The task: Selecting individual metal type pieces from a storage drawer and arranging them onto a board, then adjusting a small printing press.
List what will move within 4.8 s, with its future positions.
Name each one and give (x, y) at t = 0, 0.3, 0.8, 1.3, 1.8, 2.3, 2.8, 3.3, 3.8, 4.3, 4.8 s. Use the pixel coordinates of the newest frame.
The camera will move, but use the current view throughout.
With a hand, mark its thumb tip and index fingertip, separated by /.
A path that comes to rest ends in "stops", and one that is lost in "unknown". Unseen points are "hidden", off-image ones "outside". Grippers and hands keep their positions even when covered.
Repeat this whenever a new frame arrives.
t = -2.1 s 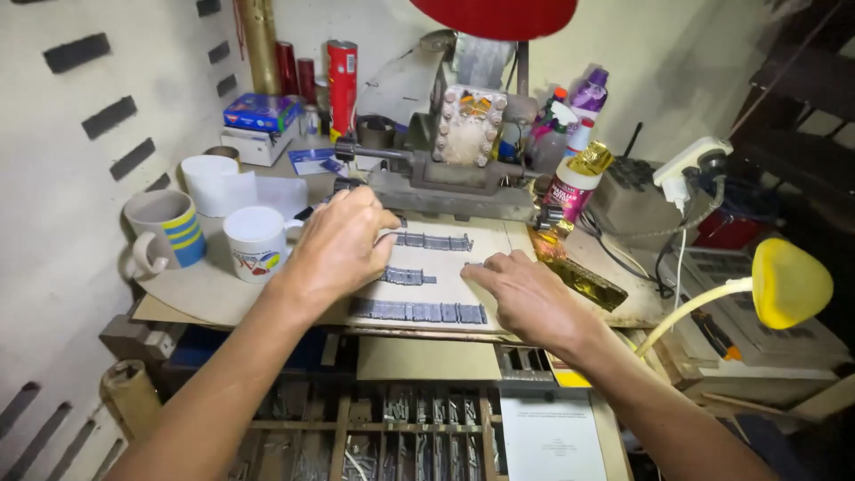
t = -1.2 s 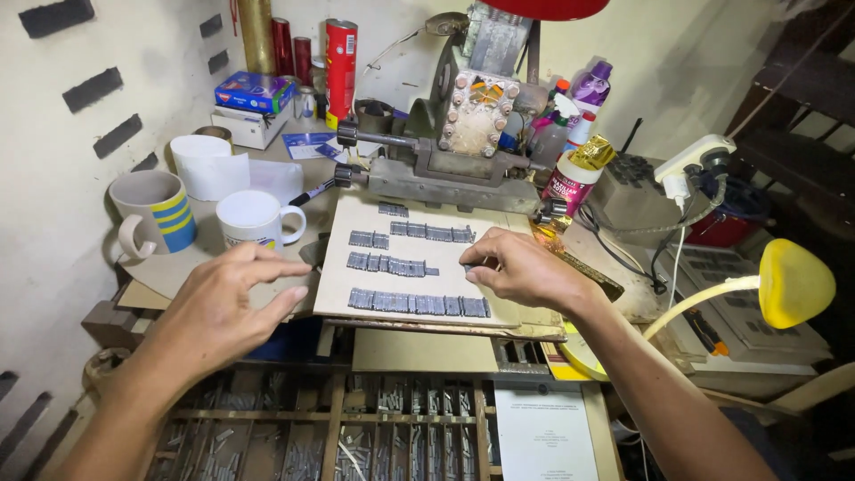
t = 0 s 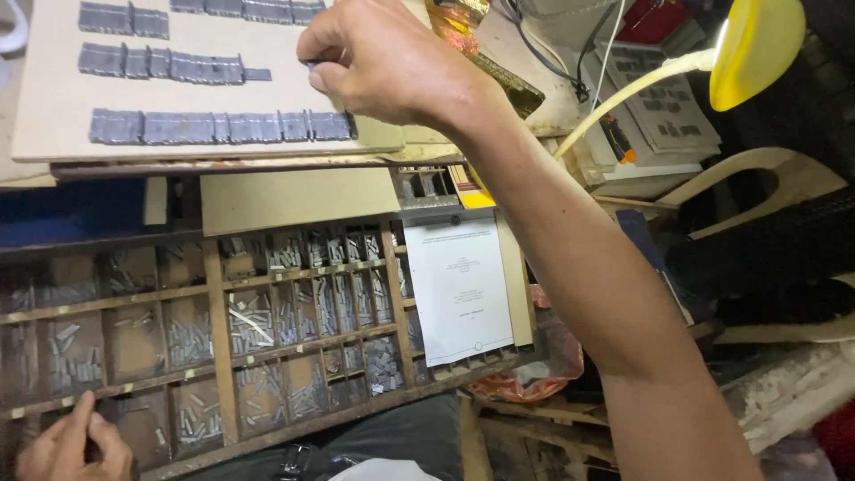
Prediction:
small bunch of metal type pieces: hidden hidden hidden hidden hidden hidden (179, 385) (205, 394) (206, 394) (150, 414) (143, 417)
left hand: (93, 419)/(90, 396) (103, 417)/(107, 405) (96, 418)/(98, 388) (141, 437)/(127, 410) (154, 432)/(137, 407) (153, 436)/(127, 412) (163, 410)/(146, 387) (194, 417)/(176, 397) (210, 431)/(195, 396) (148, 436)/(145, 401) (148, 427)/(146, 403)
right hand: (319, 74)/(331, 83) (318, 74)/(353, 72) (339, 71)/(349, 76) (331, 4)/outside (47, 285)/(78, 294) (120, 296)/(103, 291) (201, 378)/(191, 364) (223, 396)/(215, 373) (205, 403)/(208, 414) (203, 255)/(208, 258) (257, 354)/(253, 347)

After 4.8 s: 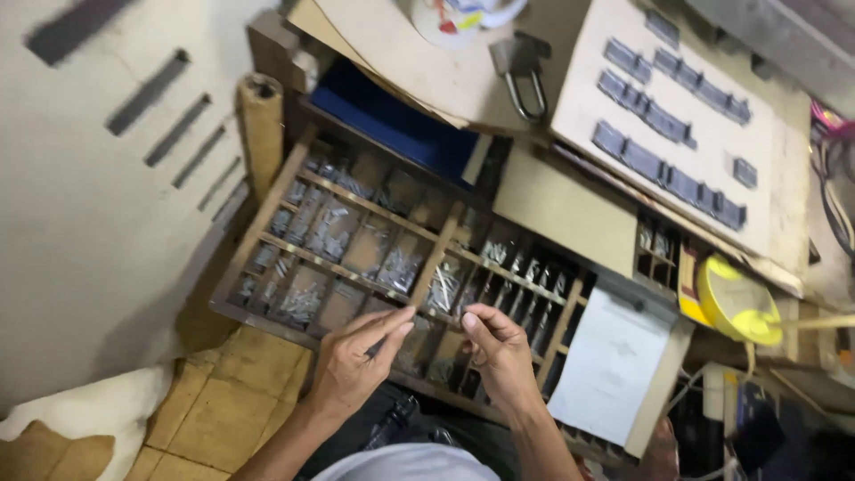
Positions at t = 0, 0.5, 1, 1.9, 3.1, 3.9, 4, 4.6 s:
small bunch of metal type pieces: (406, 319) (465, 363) (465, 365) (457, 363) (475, 362) (493, 365) (490, 368) (491, 375)
left hand: (406, 329)/(413, 312) (462, 373)/(470, 353) (453, 377)/(461, 351) (452, 366)/(464, 363) (472, 368)/(482, 362) (489, 377)/(497, 354) (490, 380)/(496, 356) (487, 386)/(494, 359)
right hand: (467, 320)/(464, 311) (502, 363)/(497, 348) (475, 381)/(467, 360) (531, 334)/(531, 328) (538, 338)/(528, 326) (533, 319)/(531, 311) (539, 327)/(537, 334) (506, 379)/(502, 384)

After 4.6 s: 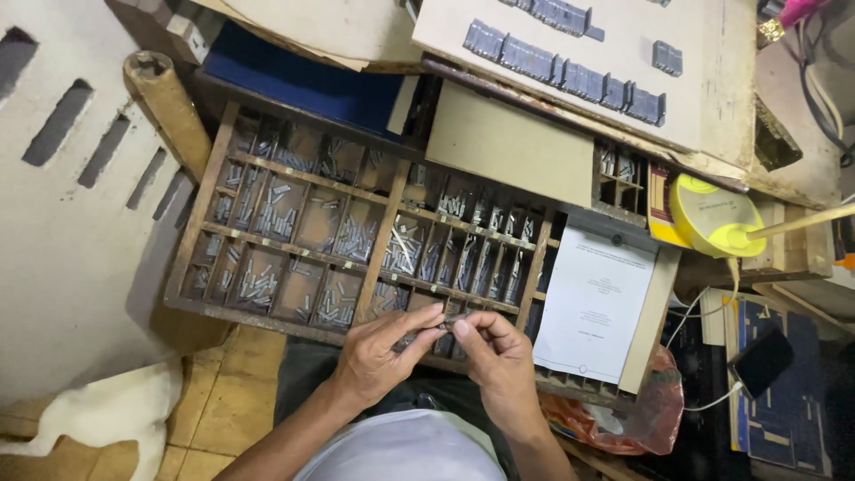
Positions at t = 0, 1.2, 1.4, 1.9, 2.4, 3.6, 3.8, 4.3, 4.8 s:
small bunch of metal type pieces: (442, 323) (440, 325) (455, 326) (476, 341) (464, 348) (439, 321) (442, 323) (458, 323) (383, 289)
left hand: (440, 335)/(439, 306) (436, 332)/(446, 323) (447, 332)/(461, 325) (475, 355)/(481, 328) (454, 359)/(465, 331) (437, 332)/(446, 320) (441, 330)/(447, 315) (453, 335)/(458, 307) (371, 301)/(372, 273)
right hand: (460, 326)/(458, 331) (505, 353)/(501, 331) (515, 347)/(510, 334) (521, 349)/(518, 338) (476, 348)/(468, 327) (486, 279)/(488, 278) (500, 294)/(498, 290) (493, 320)/(486, 312) (397, 285)/(390, 290)

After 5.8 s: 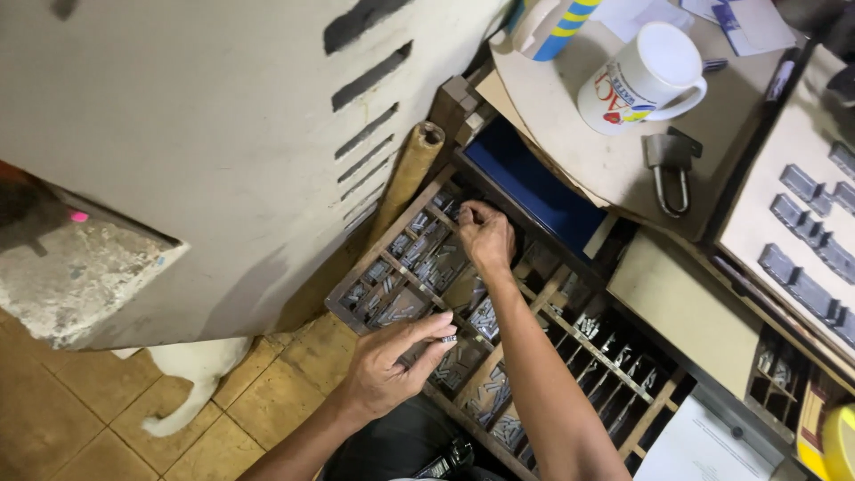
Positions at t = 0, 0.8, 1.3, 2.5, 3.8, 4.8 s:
small bunch of metal type pieces: (448, 337) (495, 355) (471, 357) (461, 361) outside outside
left hand: (448, 346)/(450, 314) (485, 364)/(493, 339) (464, 368)/(475, 343) (447, 364)/(465, 365) outside outside
right hand: (466, 213)/(461, 208) (521, 360)/(508, 365) (490, 347)/(477, 347) (511, 345)/(501, 338) outside outside

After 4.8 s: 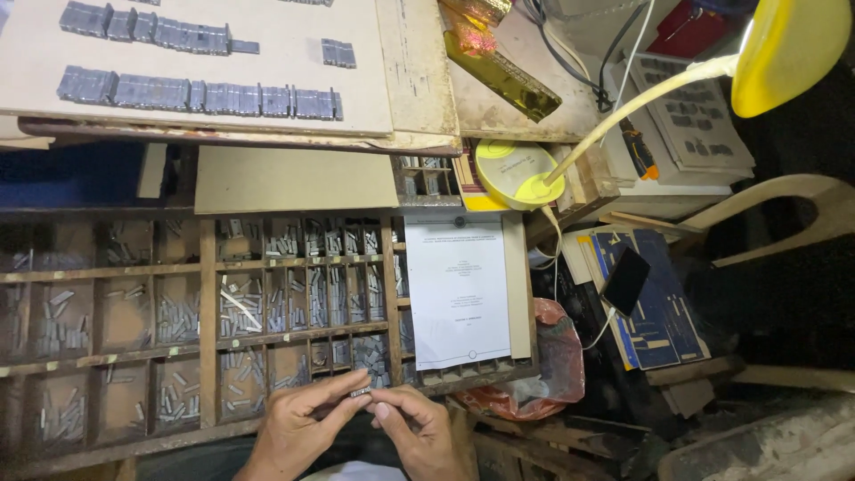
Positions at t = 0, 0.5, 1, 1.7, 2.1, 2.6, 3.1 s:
right hand: (379, 403)/(366, 392) (385, 409)/(373, 393) (385, 415)/(374, 396) (383, 416)/(373, 395) (384, 416)/(373, 393) (383, 418)/(373, 396) (362, 408)/(372, 392)

